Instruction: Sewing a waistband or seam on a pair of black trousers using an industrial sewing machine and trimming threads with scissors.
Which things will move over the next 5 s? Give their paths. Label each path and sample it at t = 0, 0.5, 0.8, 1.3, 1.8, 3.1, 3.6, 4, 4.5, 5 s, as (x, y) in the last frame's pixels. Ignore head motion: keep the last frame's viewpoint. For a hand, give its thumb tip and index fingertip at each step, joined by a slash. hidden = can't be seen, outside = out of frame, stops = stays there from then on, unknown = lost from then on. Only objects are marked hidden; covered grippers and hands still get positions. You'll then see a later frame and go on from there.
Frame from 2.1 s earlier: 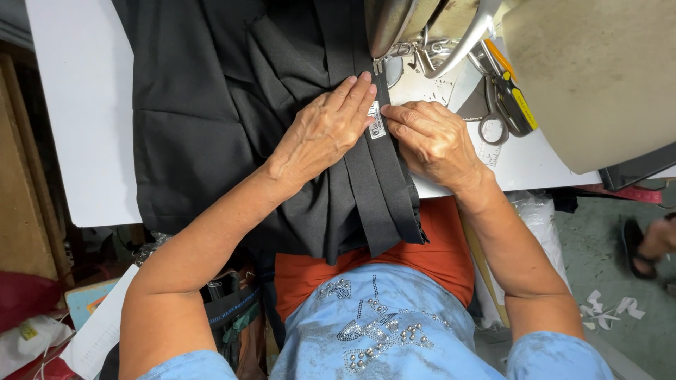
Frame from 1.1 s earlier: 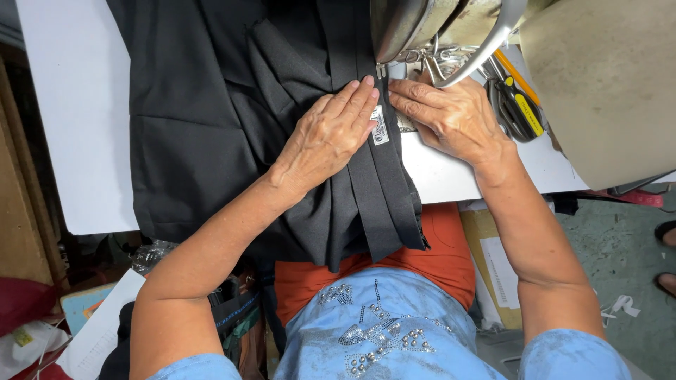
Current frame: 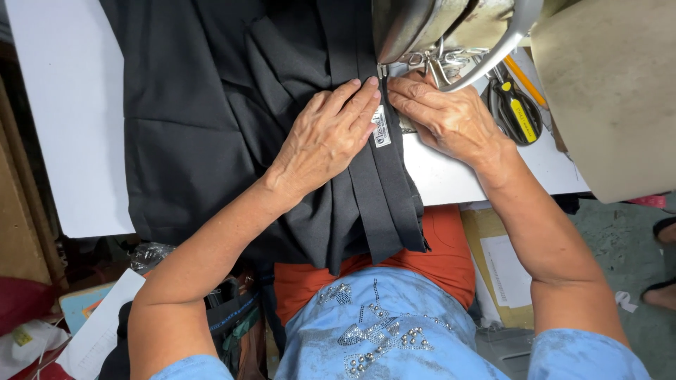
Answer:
right hand: (407, 100)/(391, 94) (405, 101)/(391, 93) (403, 99)/(391, 91) (434, 117)/(416, 115) (397, 134)/(390, 120) (393, 138)/(391, 137) stops

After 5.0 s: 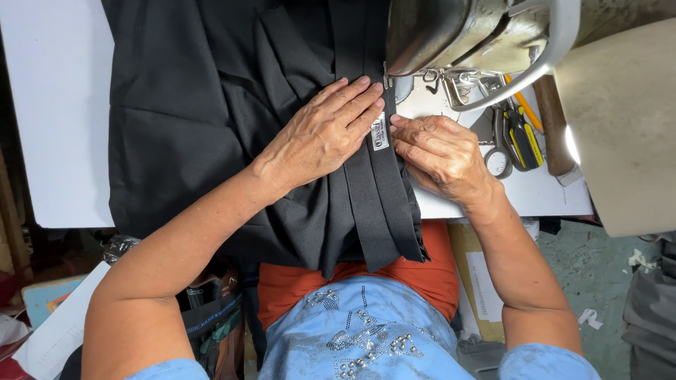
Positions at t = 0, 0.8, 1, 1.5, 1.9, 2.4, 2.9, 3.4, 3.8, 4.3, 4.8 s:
left hand: (370, 127)/(381, 104) (363, 111)/(381, 89) (362, 108)/(381, 86) (358, 95)/(377, 75) (308, 80)/(311, 49) (302, 60)/(318, 27) (352, 114)/(377, 91) (358, 124)/(383, 98) stops
right hand: (395, 152)/(388, 148) (396, 140)/(390, 131) (396, 135)/(389, 127) (394, 127)/(388, 123) (396, 128)/(391, 128) (396, 129)/(389, 124) (395, 129)/(390, 126) (394, 132)/(391, 131) (398, 136)/(393, 137) (421, 120)/(415, 91) (398, 137)/(392, 127)

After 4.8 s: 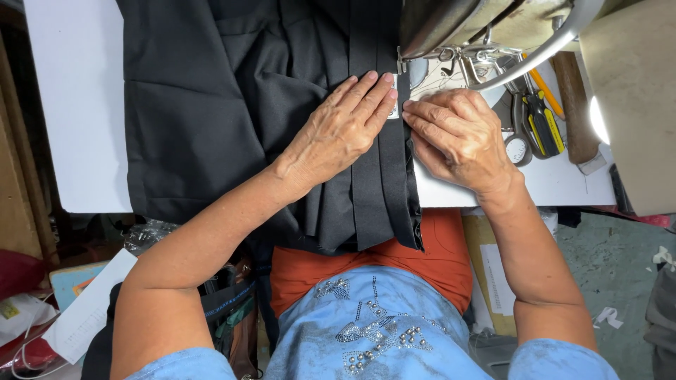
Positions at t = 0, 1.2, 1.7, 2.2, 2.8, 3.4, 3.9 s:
black trousers: (271, 107) (268, 97) (267, 96) (267, 97) (263, 96) (268, 94) (266, 87)
left hand: (372, 115)/(394, 91) (367, 98)/(393, 74) (367, 89)/(393, 66) (366, 82)/(394, 73) (368, 86)/(393, 80) (370, 80)/(395, 72) (372, 71)/(394, 62)
right hand: (410, 124)/(403, 114) (427, 105)/(406, 94) (425, 108)/(403, 95) (423, 114)/(401, 108) (418, 115)/(402, 109) (429, 112)/(400, 100) (434, 110)/(402, 93)

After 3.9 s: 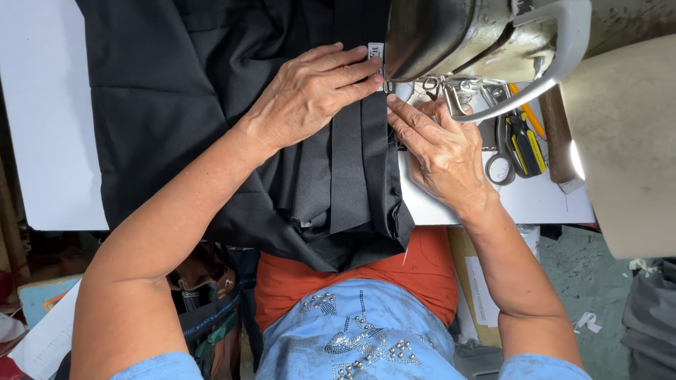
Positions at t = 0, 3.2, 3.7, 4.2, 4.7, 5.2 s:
black trousers: (248, 101) (196, 138) (187, 126) (196, 124) (201, 121) (188, 134)
large metal scissors: (500, 117) (500, 117) (500, 117) (498, 116) (500, 118) (474, 187)
left hand: (358, 86)/(380, 79) (348, 143)/(346, 113) (367, 113)/(332, 121) (337, 121)/(349, 113) (345, 129)/(356, 119) (331, 132)/(352, 128)
right hand: (419, 128)/(388, 111) (546, 176)/(548, 166) (519, 169)/(524, 149) (504, 166)/(528, 134) (513, 171)/(516, 146) (502, 235)/(502, 232)

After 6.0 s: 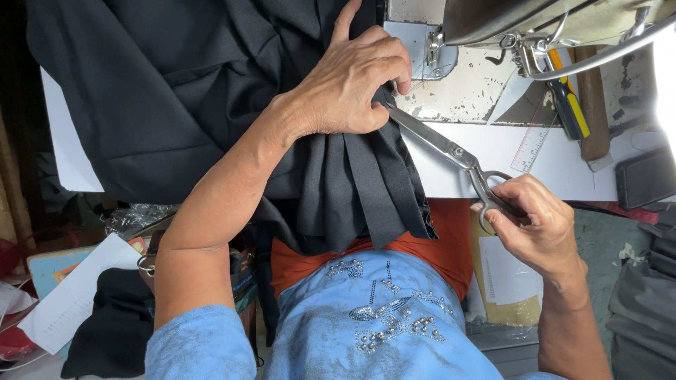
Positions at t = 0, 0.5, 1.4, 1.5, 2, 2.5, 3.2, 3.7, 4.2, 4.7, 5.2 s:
large metal scissors: (459, 154) (462, 148) (465, 156) (459, 173) (437, 169) (430, 176) (439, 172) (425, 169) (460, 167) (541, 167) (526, 126)
left hand: (375, 100)/(399, 95) (375, 92)/(403, 81) (373, 63)/(388, 76) (374, 63)/(383, 78) (379, 62)/(372, 81) (376, 65)/(371, 83) (372, 71)/(388, 75) (372, 72)/(385, 77) (385, 77)/(387, 77) (483, 226)/(487, 176) (430, 186)/(430, 182)
right hand: (487, 202)/(496, 203) (483, 199)/(499, 196) (492, 214)/(501, 208) (499, 222)/(496, 221) (497, 205)/(479, 216) (486, 213)/(470, 222) (496, 212)/(474, 222) (471, 211)/(459, 214) (491, 221)/(483, 222) (547, 228)/(543, 224) (521, 163)/(536, 165)

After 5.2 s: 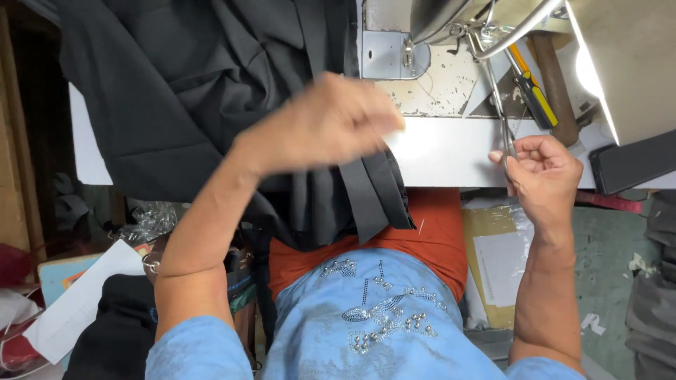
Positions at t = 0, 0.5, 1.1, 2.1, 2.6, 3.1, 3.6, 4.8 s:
black trousers: (238, 96) (239, 96) (230, 127) (225, 114) stops
large metal scissors: (503, 121) (499, 93) (498, 92) (414, 117) (412, 96) stops
left hand: (403, 153)/(405, 154) outside (354, 68)/(363, 62) outside outside outside outside outside
right hand: (501, 154)/(514, 154) (496, 142)/(509, 132) (498, 142)/(511, 131) (433, 166)/(440, 154) (434, 142)/(443, 127) (431, 146)/(439, 132) (428, 143)/(436, 131) (434, 141)/(440, 128)

